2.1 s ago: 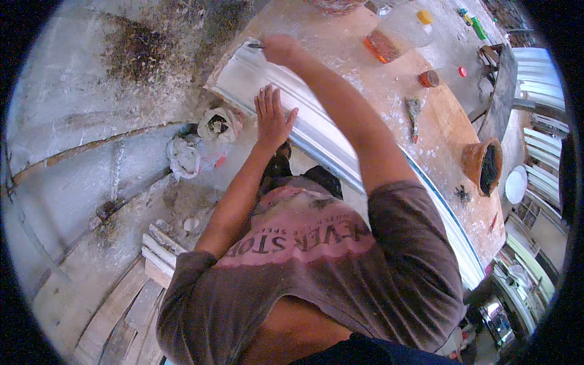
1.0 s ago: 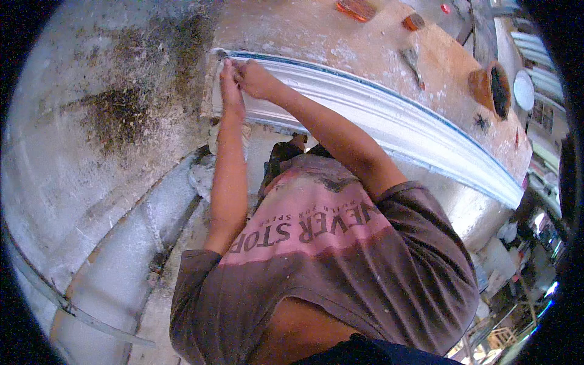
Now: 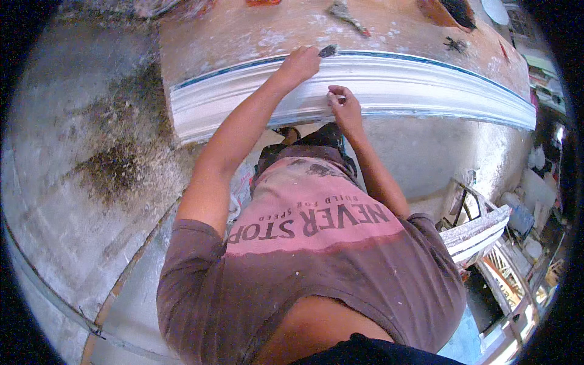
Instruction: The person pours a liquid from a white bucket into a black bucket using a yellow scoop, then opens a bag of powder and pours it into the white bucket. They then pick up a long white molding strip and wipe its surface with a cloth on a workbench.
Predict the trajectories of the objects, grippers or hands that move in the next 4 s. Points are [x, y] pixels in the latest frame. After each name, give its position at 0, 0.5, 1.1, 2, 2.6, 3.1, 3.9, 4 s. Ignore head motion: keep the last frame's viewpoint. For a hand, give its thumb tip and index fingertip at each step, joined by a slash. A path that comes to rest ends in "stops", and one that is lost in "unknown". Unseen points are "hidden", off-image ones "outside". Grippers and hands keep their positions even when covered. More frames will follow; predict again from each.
small metal putty knife: [325, 53] [402, 55] [443, 77] [162, 76] [170, 96] [170, 91] [166, 101] [164, 101]
left hand: [309, 60]/[304, 60] [390, 59]/[383, 58] [430, 84]/[429, 77] [220, 93]/[211, 91] [220, 95]/[213, 93] [226, 99]/[214, 87] [216, 95]/[211, 84] [219, 97]/[211, 86]
right hand: [331, 95]/[332, 89] [398, 109]/[396, 106] [433, 77]/[423, 69] [139, 58]/[141, 42] [149, 69]/[146, 59] [153, 64]/[153, 55] [153, 70]/[148, 61] [150, 72]/[146, 62]

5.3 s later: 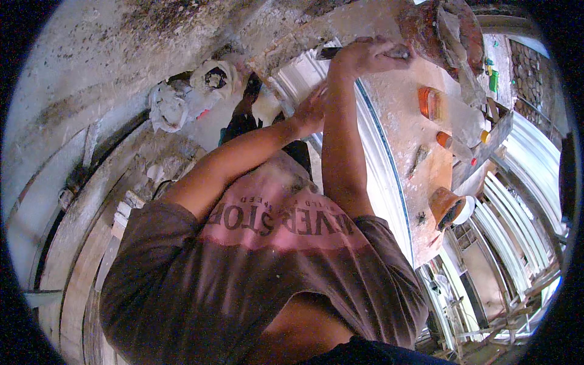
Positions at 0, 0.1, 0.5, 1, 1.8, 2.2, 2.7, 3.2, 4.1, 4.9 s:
small metal putty knife: [332, 53] [314, 61] [325, 56] [305, 57] [307, 15] [361, 74] [335, 45] [333, 40] [350, 61] [326, 34]
left hand: [343, 110]/[347, 92] [346, 109]/[350, 91] [344, 109]/[349, 93] [341, 103]/[345, 86] [339, 98]/[343, 87] [304, 46]/[306, 38] [297, 49]/[292, 42] [307, 58]/[304, 48] [306, 68]/[305, 56] [305, 109]/[311, 82]
right hand: [375, 39]/[390, 43] [364, 41]/[380, 44] [377, 42]/[390, 46] [348, 31]/[363, 29] [324, 14]/[337, 6] [409, 46]/[423, 49] [382, 19]/[396, 19] [378, 26]/[388, 28] [404, 60]/[415, 67] [371, 18]/[385, 18]

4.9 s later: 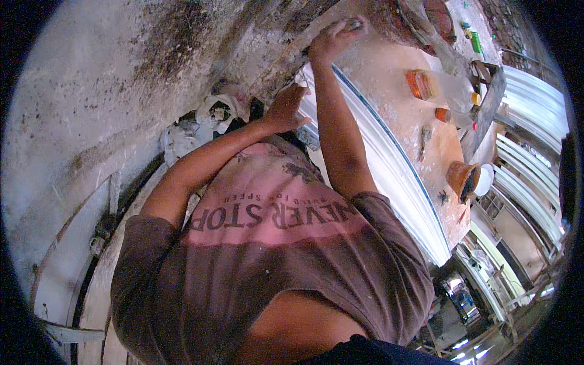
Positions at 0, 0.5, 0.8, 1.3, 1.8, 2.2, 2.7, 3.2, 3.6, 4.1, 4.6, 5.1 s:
small metal putty knife: [308, 50] [338, 59] [348, 81] [332, 97] [349, 83] [338, 69] [340, 70] [354, 100] [391, 136] [335, 43] [387, 132] [425, 192]
left hand: [309, 121]/[308, 95] [299, 71]/[288, 65] [299, 71]/[293, 68] [279, 39]/[273, 38] [277, 70]/[273, 68] [244, 37]/[241, 38] [281, 61]/[275, 54] [266, 61]/[260, 53] [266, 64]/[261, 57] [325, 59]/[325, 53] [378, 128]/[380, 121] [421, 193]/[422, 187]
right hand: [342, 24]/[353, 20] [363, 41]/[378, 41] [358, 92]/[368, 94] [337, 115]/[345, 105] [350, 93]/[352, 88] [340, 77]/[340, 74] [342, 83]/[341, 78] [360, 116]/[361, 108] [390, 149]/[393, 140] [350, 123]/[362, 110] [369, 207]/[370, 204] [392, 219]/[392, 215]

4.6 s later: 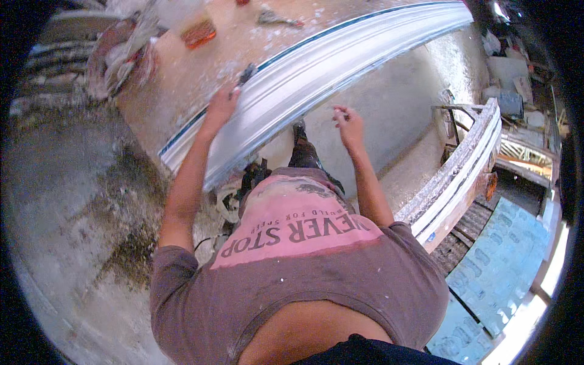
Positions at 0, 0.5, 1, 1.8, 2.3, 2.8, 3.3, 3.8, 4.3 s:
small metal putty knife: [245, 78] [351, 19] [353, 32] [257, 134] [208, 177] [201, 184] [187, 189] [183, 176] [200, 188]
left hand: [236, 91]/[233, 84] [349, 26]/[342, 22] [342, 58]/[339, 53] [241, 171]/[244, 167] [215, 195]/[216, 190] [208, 202]/[208, 196] [199, 194]/[199, 189] [197, 188]/[199, 185] [201, 199]/[200, 197]
right hand: [336, 110]/[334, 106] [368, 76]/[364, 75] [358, 44]/[350, 39] [268, 130]/[264, 128] [217, 174]/[212, 171] [211, 178]/[208, 175] [199, 183]/[192, 181] [196, 173]/[188, 170] [208, 185]/[206, 180]

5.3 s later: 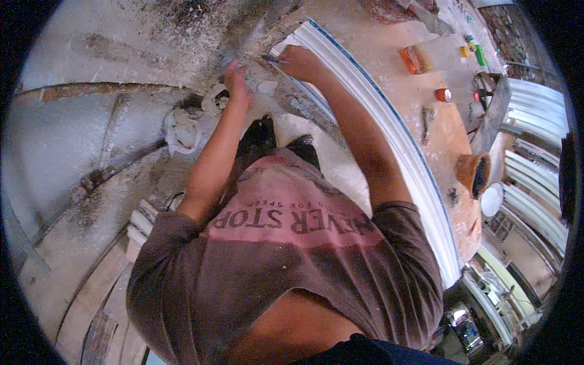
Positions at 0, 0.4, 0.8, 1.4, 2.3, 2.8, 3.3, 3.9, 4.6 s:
small metal putty knife: [274, 59] [247, 49] [287, 68] [334, 113] [259, 52] [367, 153] [384, 175] [385, 178] [318, 101]
left hand: [245, 66]/[238, 59] [253, 52]/[261, 56] [275, 66]/[285, 62] [324, 110]/[328, 103] [254, 51]/[273, 56] [354, 149]/[362, 147] [376, 170]/[382, 169] [378, 181]/[378, 171] [309, 104]/[311, 96]
right hand: [283, 66]/[285, 62] [263, 69]/[266, 59] [329, 127]/[329, 123] [340, 151]/[338, 139] [349, 176]/[349, 166] [343, 175]/[343, 163] [352, 192]/[352, 180] [371, 201]/[374, 191] [351, 194]/[354, 188]

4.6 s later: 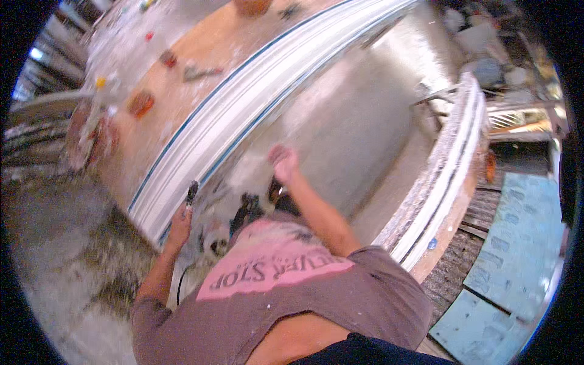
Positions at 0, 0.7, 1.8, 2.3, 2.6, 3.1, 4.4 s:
small metal putty knife: [191, 197] [248, 134] [322, 61] [312, 68] [340, 48] [326, 60] [369, 27]
left hand: [192, 208]/[188, 202] [242, 148]/[243, 135] [317, 74]/[314, 71] [315, 75]/[309, 77] [340, 54]/[335, 56] [325, 72]/[323, 72] [368, 31]/[366, 28]
right hand: [287, 146]/[278, 145] [332, 108]/[330, 107] [338, 84]/[333, 85] [351, 68]/[343, 68] [363, 55]/[354, 56] [361, 66]/[352, 67] [405, 71]/[400, 68]

